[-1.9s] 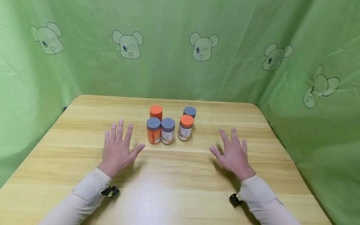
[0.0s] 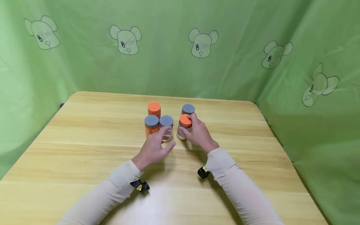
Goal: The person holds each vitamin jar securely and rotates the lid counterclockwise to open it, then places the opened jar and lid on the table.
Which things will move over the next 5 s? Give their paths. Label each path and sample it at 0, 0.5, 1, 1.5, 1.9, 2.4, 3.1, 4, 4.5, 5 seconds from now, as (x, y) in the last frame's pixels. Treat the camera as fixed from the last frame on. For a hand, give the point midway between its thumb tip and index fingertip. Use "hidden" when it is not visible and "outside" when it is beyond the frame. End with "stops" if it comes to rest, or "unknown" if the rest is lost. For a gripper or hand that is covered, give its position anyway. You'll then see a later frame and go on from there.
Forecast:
white-labeled vitamin jar with foil seal: (183, 131) (183, 135) (181, 137) stops
orange screw lid: (186, 120) (187, 123) (188, 128) (187, 131) (185, 130) (187, 130) (190, 131) (189, 131) stops
left hand: (182, 135) (182, 134) (186, 132) (191, 136) (192, 136) (193, 136) (194, 139) stops
right hand: (193, 122) (194, 123) (191, 125) (190, 131) (189, 131) (192, 127) (195, 131) (194, 130) stops

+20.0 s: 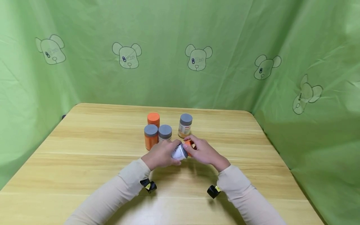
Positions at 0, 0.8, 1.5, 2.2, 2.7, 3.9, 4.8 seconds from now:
white-labeled vitamin jar with foil seal: (179, 152) (179, 152) (178, 152) (172, 151) (161, 150) (136, 144) (136, 137)
orange screw lid: (188, 145) (190, 147) (191, 145) (199, 145) (204, 148) (209, 149) (210, 145)
left hand: (190, 153) (191, 152) (189, 152) (182, 151) (171, 151) (148, 142) (145, 134)
right hand: (192, 142) (192, 141) (194, 142) (202, 144) (211, 149) (215, 148) (217, 145)

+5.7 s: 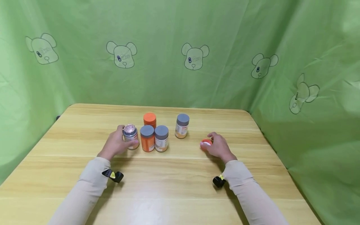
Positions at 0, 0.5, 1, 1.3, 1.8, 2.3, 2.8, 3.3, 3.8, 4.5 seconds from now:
white-labeled vitamin jar with gray lid: (182, 126) (182, 126) (182, 126) (181, 126) (183, 129) (189, 139) (190, 145) (188, 148) (183, 148) (178, 152)
left hand: (141, 133) (150, 124) (165, 143) (164, 141) (167, 143) (168, 144) (171, 147) (181, 145) (188, 149) (188, 156)
right hand: (213, 139) (205, 127) (189, 124) (187, 122) (190, 124) (197, 136) (197, 136) (195, 138) (192, 140) (190, 142)

